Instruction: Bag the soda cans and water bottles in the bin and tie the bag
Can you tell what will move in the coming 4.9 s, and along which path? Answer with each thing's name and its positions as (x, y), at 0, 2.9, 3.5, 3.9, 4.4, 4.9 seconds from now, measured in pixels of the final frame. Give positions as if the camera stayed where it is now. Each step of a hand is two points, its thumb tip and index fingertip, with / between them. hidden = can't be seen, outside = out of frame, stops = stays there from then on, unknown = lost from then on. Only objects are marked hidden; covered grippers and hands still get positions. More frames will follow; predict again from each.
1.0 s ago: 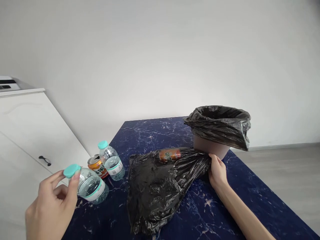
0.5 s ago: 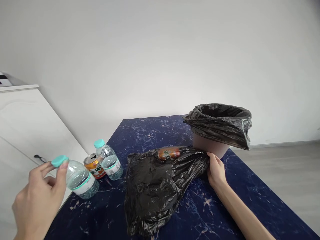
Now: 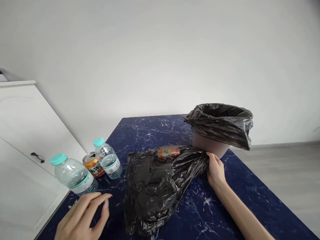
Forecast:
orange soda can: (169, 153) (153, 168) (90, 195) (99, 188) stops
loose black plastic bag: (158, 186) (158, 186) (160, 189) (161, 188) (162, 188) (165, 189)
right hand: (206, 153)/(206, 156) (209, 152)/(210, 157) (212, 155)/(212, 154) (211, 154)/(211, 154) (211, 154)/(211, 154) (214, 157)/(218, 164)

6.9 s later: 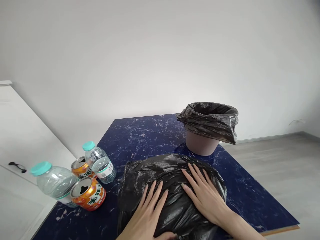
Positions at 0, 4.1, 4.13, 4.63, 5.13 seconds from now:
loose black plastic bag: (171, 195) (161, 204) (161, 204) (168, 202) (169, 202)
right hand: (183, 188)/(181, 169) (211, 185)/(214, 186) (211, 185)/(213, 182) (180, 200)/(172, 179) (181, 198)/(177, 176)

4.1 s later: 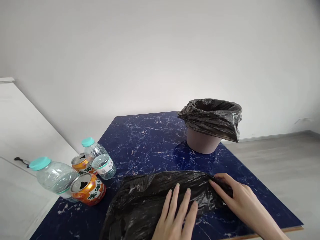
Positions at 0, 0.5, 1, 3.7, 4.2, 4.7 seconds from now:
loose black plastic bag: (160, 201) (167, 199) (168, 199) (202, 185) (204, 188) (206, 190)
left hand: outside/(197, 202) (176, 203)/(174, 183) (159, 201)/(154, 179) (189, 236)/(195, 216) (195, 200)/(200, 174) (197, 202)/(201, 178)
right hand: (212, 184)/(213, 181) (179, 198)/(171, 177) (181, 195)/(177, 173) (211, 194)/(194, 195) (211, 204)/(204, 192) (220, 211)/(214, 193)

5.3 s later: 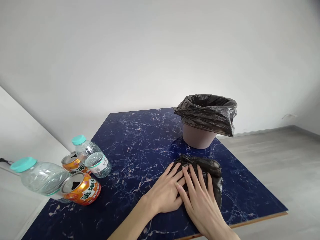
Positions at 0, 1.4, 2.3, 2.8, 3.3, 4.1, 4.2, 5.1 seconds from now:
loose black plastic bag: (200, 180) (162, 135) (161, 136) (161, 136) (166, 127) stops
small bin with black liner: (203, 121) (203, 121) (203, 121) (203, 121) (203, 121) (201, 124) (204, 125) (216, 133)
left hand: (189, 193)/(196, 170) (162, 145)/(157, 137) (164, 145)/(164, 142) (151, 140)/(151, 140) (152, 141)/(150, 139) (156, 143)/(153, 142) stops
right hand: (178, 189)/(182, 167) (170, 150)/(166, 151) (212, 121)/(209, 114) (155, 159)/(158, 148) (163, 140)/(166, 134) (207, 114)/(203, 111) (211, 116)/(206, 114) (157, 141)/(162, 133)

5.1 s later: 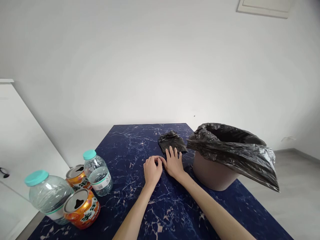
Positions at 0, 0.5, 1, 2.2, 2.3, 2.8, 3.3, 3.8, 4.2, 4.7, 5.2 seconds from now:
loose black plastic bag: (171, 142) (181, 144) (182, 148) stops
left hand: (161, 159)/(158, 159) (161, 158)/(158, 158) (162, 159)/(161, 160) (170, 172)/(172, 167) (169, 173)/(171, 167) (170, 173)/(172, 167) (169, 172)/(172, 167) (169, 173)/(172, 167) (169, 173)/(172, 167) (170, 174)/(169, 165) (173, 177)/(170, 167)
right hand: (162, 157)/(167, 149) (172, 158)/(181, 153) (163, 175)/(162, 164) (166, 182)/(158, 170) (166, 182)/(158, 170) (166, 182)/(158, 170) (166, 182)/(158, 170) (166, 182)/(158, 170) (166, 181)/(158, 171) (166, 179)/(158, 167) (196, 208)/(184, 195)

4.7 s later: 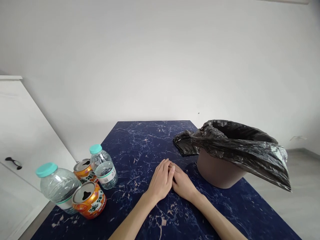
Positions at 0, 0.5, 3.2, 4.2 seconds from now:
small bin with black liner: (229, 153) (229, 153) (166, 150) (165, 151)
left hand: (173, 169)/(173, 161) (177, 173)/(173, 162) (143, 152)/(147, 148) (144, 156)/(145, 149)
right hand: (169, 175)/(161, 163) (199, 203)/(188, 191) (188, 160)/(184, 156) (176, 171)/(176, 165)

